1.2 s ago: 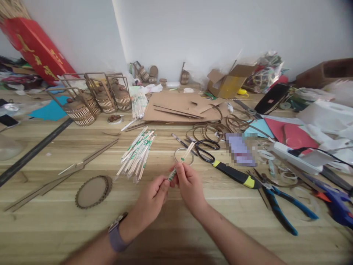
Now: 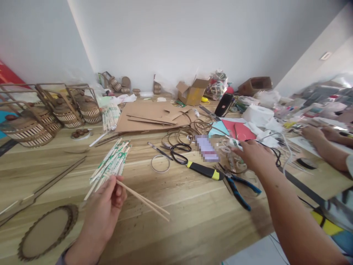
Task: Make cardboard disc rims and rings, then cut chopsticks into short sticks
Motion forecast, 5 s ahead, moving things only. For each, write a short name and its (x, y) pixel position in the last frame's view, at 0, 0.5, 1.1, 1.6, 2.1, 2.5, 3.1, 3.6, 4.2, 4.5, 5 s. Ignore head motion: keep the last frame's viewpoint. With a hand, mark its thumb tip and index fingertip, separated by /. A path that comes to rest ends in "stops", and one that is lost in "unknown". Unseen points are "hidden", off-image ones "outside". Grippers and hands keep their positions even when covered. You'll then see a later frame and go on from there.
wooden chopstick: (142, 198) (147, 204) (159, 176) (140, 168) (140, 152) (164, 154) (138, 150) (130, 152) (150, 163) (152, 160) (167, 156)
wooden chopstick: (142, 201) (149, 208) (156, 180) (138, 173) (141, 171) stops
blue-handled pliers: (231, 179) (231, 179) (231, 179) (230, 179) (247, 163) (171, 171) (165, 158) (159, 178) (148, 188) (151, 187) (164, 165)
left hand: (118, 173)/(121, 180) (139, 183)/(141, 184) (159, 207)/(155, 215) (140, 190)/(139, 197) (136, 183)/(138, 192) (160, 189)/(165, 206) (140, 174)/(145, 180) (132, 173)/(137, 175) (145, 185)/(146, 192) (144, 180)/(149, 191) (152, 141)/(152, 136)
right hand: (231, 147)/(236, 150) (152, 215)/(159, 228) (156, 189)/(158, 199) (231, 185)/(236, 191) (255, 170)/(259, 187) (168, 182)/(169, 182) (167, 172)/(163, 164) (163, 191)/(161, 190) (158, 203)/(154, 200) (157, 201)/(155, 200) (165, 177)/(160, 171)

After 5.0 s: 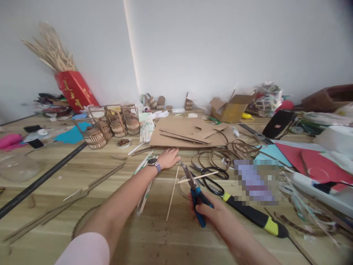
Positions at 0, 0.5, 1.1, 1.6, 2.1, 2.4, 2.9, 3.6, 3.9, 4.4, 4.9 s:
wooden chopstick: (197, 177) (197, 177) (197, 177) (197, 177) (197, 177) (197, 177) (197, 177) (190, 179) (177, 180) (169, 182) (169, 181)
blue-handled pliers: (194, 190) (192, 193) (194, 193) (194, 190) (193, 192) (192, 196) (194, 195) (188, 207) (185, 207) (187, 201) (181, 206)
short wooden stick pieces: hidden hidden hidden hidden hidden (162, 174) (167, 184) (176, 201) (174, 208) (176, 208) (175, 211)
left hand: (181, 158)/(181, 153) (180, 155)/(179, 151) (176, 164)/(174, 157) (175, 158)/(173, 152) (163, 171)/(164, 172) (157, 174)/(158, 181) (172, 172)/(169, 166) (180, 199)/(178, 201) (184, 204)/(183, 209) (181, 199)/(181, 207) (183, 205)/(183, 212)
right hand: (194, 205)/(188, 195) (191, 207)/(186, 200) (192, 200)/(187, 194) (193, 199)/(188, 195) (192, 199)/(189, 196) (192, 203)/(190, 199) (192, 201)/(191, 200) (192, 214)/(191, 216) (187, 214)/(184, 203) (181, 213)/(188, 193) (179, 217)/(185, 199)

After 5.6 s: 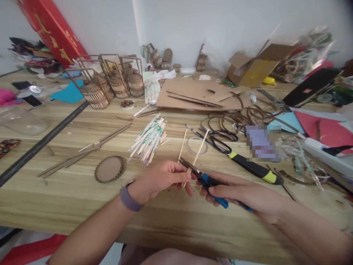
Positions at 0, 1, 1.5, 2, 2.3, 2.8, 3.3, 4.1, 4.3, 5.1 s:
wooden chopstick: (197, 156) (199, 157) (202, 156) (203, 157) (203, 157) (202, 153) (198, 150) (212, 158) (212, 155) (202, 161)
blue-handled pliers: (202, 177) (200, 178) (201, 179) (201, 177) (201, 177) (199, 174) (208, 156) (196, 165) (209, 159) (200, 173)
short wooden stick pieces: (187, 175) (187, 177) (187, 177) (187, 172) (187, 172) (186, 169) (181, 164) (183, 165) (184, 165) (187, 173)
left hand: (195, 176)/(196, 184) (196, 179)/(193, 187) (196, 179)/(194, 190) (195, 173)/(194, 184) (194, 172)/(194, 183) (193, 169)/(194, 180) (182, 164)/(181, 174) (181, 170)/(180, 176) (186, 165)/(185, 176) (197, 174)/(194, 186)
right hand: (207, 191)/(202, 193) (208, 200)/(201, 193) (209, 200)/(204, 196) (207, 200)/(190, 183) (207, 200)/(190, 185) (201, 193)/(192, 183) (199, 160)/(199, 156) (192, 165)/(197, 165) (198, 162)/(200, 165) (194, 174)/(185, 160)

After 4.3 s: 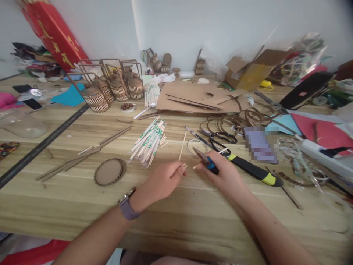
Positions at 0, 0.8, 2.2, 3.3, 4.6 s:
wooden chopstick: (212, 158) (202, 163) (193, 161) (201, 168) (202, 167)
blue-handled pliers: (208, 161) (200, 175) (219, 194) (204, 184) (203, 183)
short wooden stick pieces: (184, 167) (187, 175) (186, 171) (190, 179) (190, 178)
left hand: (186, 168)/(185, 178) (197, 176)/(194, 188) (194, 169)/(194, 179) (202, 175)/(197, 190) (203, 177)/(199, 190)
right hand: (198, 164)/(200, 167) (194, 177)/(184, 162) (215, 201)/(212, 208) (198, 198)/(196, 204) (203, 196)/(197, 200)

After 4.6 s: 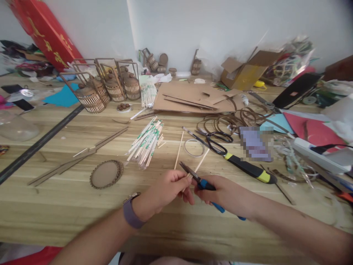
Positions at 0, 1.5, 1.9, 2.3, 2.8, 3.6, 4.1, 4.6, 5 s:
wooden chopstick: (199, 166) (201, 163) (200, 164) (199, 162) (193, 158) (196, 166) (200, 163) (189, 177) (190, 178)
blue-handled pliers: (201, 183) (202, 181) (201, 182) (200, 180) (201, 161) (194, 168) (197, 164) (198, 170) (200, 170)
short wooden stick pieces: (188, 178) (188, 177) (187, 177) (186, 175) (182, 168) hidden hidden (182, 171) (183, 173)
left hand: (200, 176)/(196, 190) (197, 172)/(193, 185) (195, 172)/(194, 185) (194, 171)/(192, 184) (183, 166)/(183, 179) (177, 174)/(175, 180) (178, 171)/(177, 178) (188, 169)/(185, 181) (187, 173)/(190, 182)
right hand: (201, 195)/(194, 199) (198, 197)/(197, 195) (201, 196)/(198, 196) (195, 191)/(194, 195) (196, 165)/(191, 158) (189, 169)/(192, 173) (192, 165)/(195, 170) (196, 176)/(183, 159) (198, 176)/(183, 154)

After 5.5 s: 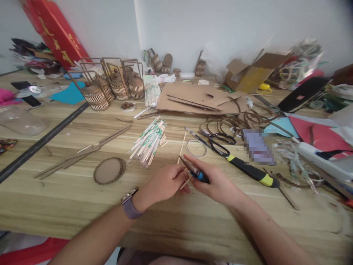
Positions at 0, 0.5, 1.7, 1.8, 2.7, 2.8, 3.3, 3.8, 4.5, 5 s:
wooden chopstick: (186, 183) (185, 185) (183, 159) (185, 159) (196, 172) (197, 172) (197, 175) (198, 175) (197, 175) (189, 154)
blue-handled pliers: (197, 174) (196, 176) (204, 178) (214, 181) (205, 183) (205, 183) (205, 184) (206, 186) (204, 185) (204, 177)
short wooden stick pieces: (185, 172) (186, 176) (179, 169) (180, 168) (189, 179) (189, 179) (190, 180) (190, 180) (190, 179) (182, 164)
left hand: (191, 171)/(189, 182) (196, 177)/(190, 188) (190, 163)/(188, 172) (190, 162)/(187, 171) (201, 175)/(195, 189) (202, 176)/(195, 189) (202, 176)/(196, 191) (204, 179)/(195, 192) (202, 175)/(197, 190) (187, 161)/(188, 173)
right hand: (194, 180)/(181, 156) (190, 179)/(179, 157) (192, 183)/(191, 177) (202, 187)/(201, 191) (194, 186)/(202, 201) (194, 187)/(202, 201) (193, 189)/(202, 203) (193, 195)/(201, 205) (194, 195)/(198, 199) (196, 183)/(198, 188)

